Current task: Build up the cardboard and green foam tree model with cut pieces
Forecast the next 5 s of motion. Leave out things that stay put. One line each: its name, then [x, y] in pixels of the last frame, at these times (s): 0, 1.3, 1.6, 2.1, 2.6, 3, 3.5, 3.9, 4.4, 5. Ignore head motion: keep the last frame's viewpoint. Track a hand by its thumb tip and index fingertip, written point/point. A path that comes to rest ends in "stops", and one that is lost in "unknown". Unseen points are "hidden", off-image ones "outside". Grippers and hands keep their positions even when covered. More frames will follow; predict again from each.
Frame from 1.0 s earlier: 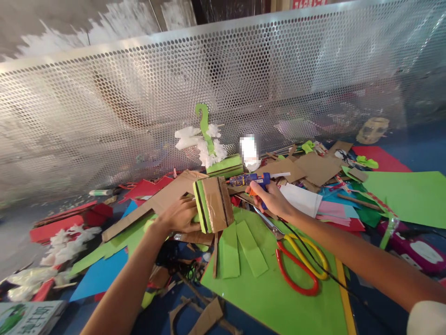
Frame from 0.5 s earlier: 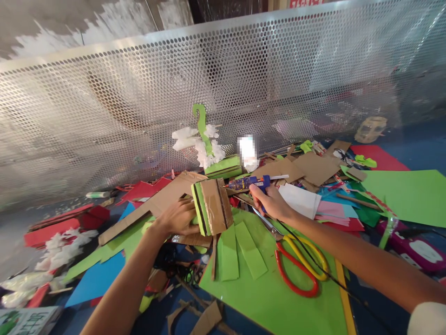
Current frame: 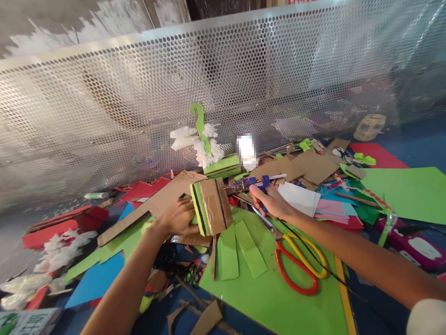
cardboard and green foam tree model: [207, 207] [207, 207] [206, 207] [205, 205] [205, 205] [203, 204] [203, 202] [203, 202] [201, 201] [200, 200]
left hand: [203, 223]/[193, 219] [200, 223]/[192, 218] [201, 223]/[192, 219] [200, 222]/[191, 218] [199, 222]/[191, 217] [197, 221]/[189, 217] [197, 218]/[191, 215] stops
right hand: [249, 185]/[255, 203] [250, 187]/[251, 201] [250, 188]/[256, 205] [249, 193]/[260, 210] [251, 190]/[255, 206] [249, 195]/[260, 213] [248, 194]/[250, 208] [248, 195]/[259, 212] [248, 195]/[254, 210] [248, 196]/[258, 212]

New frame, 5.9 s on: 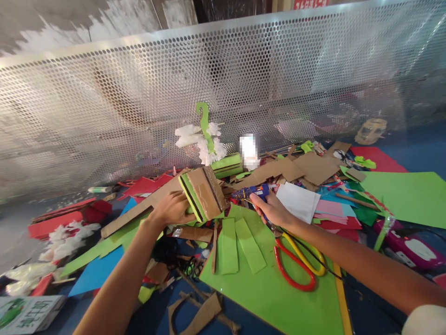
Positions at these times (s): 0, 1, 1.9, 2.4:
right hand: [249, 194]/[257, 210] [250, 198]/[256, 211] [249, 190]/[261, 208] [250, 190]/[250, 203]

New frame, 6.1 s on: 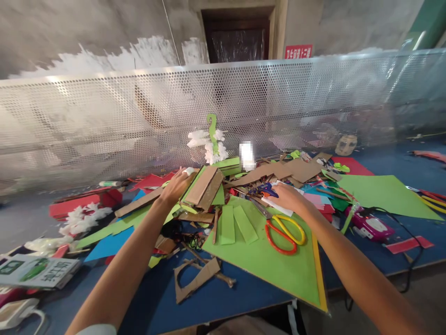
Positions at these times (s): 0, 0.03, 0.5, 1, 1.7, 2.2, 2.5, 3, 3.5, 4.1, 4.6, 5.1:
cardboard and green foam tree model: [200, 189] [199, 189] [199, 188] [205, 186] [204, 191] [206, 194] [211, 192] [212, 191] [211, 190] stops
green foam strip: [227, 224] [227, 224] [227, 224] [225, 225] [240, 192] [248, 180] [249, 187] [238, 196] [235, 199] [226, 203] stops
right hand: [268, 196]/[272, 193] [268, 195]/[271, 191] [230, 249]/[225, 224] [236, 226]/[223, 229] [253, 198]/[250, 193] [251, 189]/[250, 186] [247, 190]/[243, 185] [240, 202]/[227, 186] [239, 207]/[222, 188] [245, 204]/[225, 189] [223, 217]/[218, 192] [233, 212]/[220, 200]

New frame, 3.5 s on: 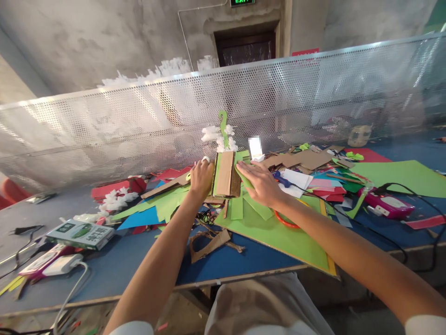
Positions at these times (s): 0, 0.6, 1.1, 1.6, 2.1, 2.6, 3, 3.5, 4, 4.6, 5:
cardboard and green foam tree model: [222, 175] [220, 176] [220, 176] [220, 177] [222, 179] [222, 179] [220, 176] [221, 176] [225, 172] [229, 176] [232, 175]
green foam strip: [243, 175] [235, 176] [234, 177] [235, 176] [237, 180] [237, 179] [235, 176] [235, 176] [238, 171] hidden hidden
right hand: [247, 184]/[231, 163] [253, 180]/[234, 161] [233, 191]/[228, 165] [242, 186]/[230, 175] [244, 180]/[236, 158] [244, 179]/[238, 156] [243, 183]/[230, 168] [244, 184]/[230, 179] [245, 182]/[231, 168] [245, 170]/[246, 164] [238, 180]/[239, 169]

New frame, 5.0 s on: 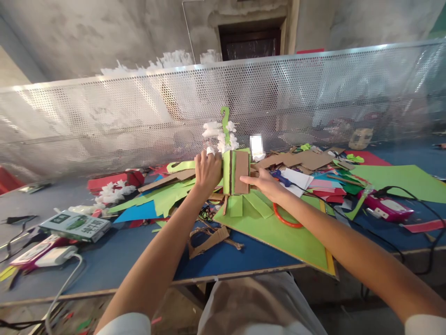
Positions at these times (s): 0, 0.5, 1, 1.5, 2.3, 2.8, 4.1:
cardboard and green foam tree model: [233, 172] [234, 171] [233, 174] [235, 173] [238, 168] [239, 165] [225, 156]
left hand: [216, 162]/[218, 160] [222, 171]/[222, 157] [222, 175]/[218, 169] [224, 175]/[220, 169] [227, 171]/[221, 164] [229, 170]/[223, 162] [216, 163]/[209, 156]
right hand: [239, 178]/[240, 167] [244, 181]/[247, 152] [245, 176]/[248, 154] [247, 176]/[247, 167] [257, 162]/[260, 166] [255, 163]/[259, 164] [252, 173]/[255, 174]

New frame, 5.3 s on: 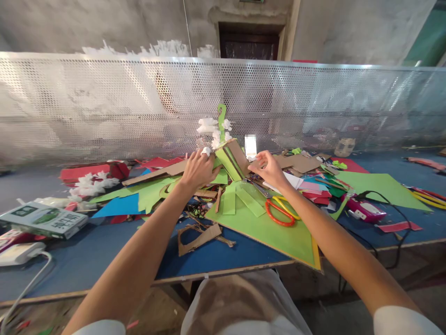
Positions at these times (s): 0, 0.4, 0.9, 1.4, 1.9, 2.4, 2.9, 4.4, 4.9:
cardboard and green foam tree model: [229, 160] [237, 166] [236, 165] [237, 165] [237, 164] [223, 162] [212, 168] [225, 175] [221, 172]
blue hot glue gun: hidden hidden hidden hidden hidden [272, 177] [270, 174] [261, 159] [257, 163]
left hand: [219, 166]/[214, 159] [227, 170]/[222, 161] [226, 169]/[219, 161] [227, 169]/[220, 161] [227, 170]/[220, 162] [214, 166]/[207, 159] [202, 171]/[199, 165] [209, 170]/[211, 163] [206, 170]/[207, 160]
right hand: [248, 167]/[255, 159] [249, 166]/[255, 162] [252, 162]/[252, 161] [252, 161]/[254, 164] [254, 162]/[255, 165] [266, 158]/[266, 169] [267, 182]/[275, 184] [252, 163]/[253, 169] [249, 170]/[248, 170]

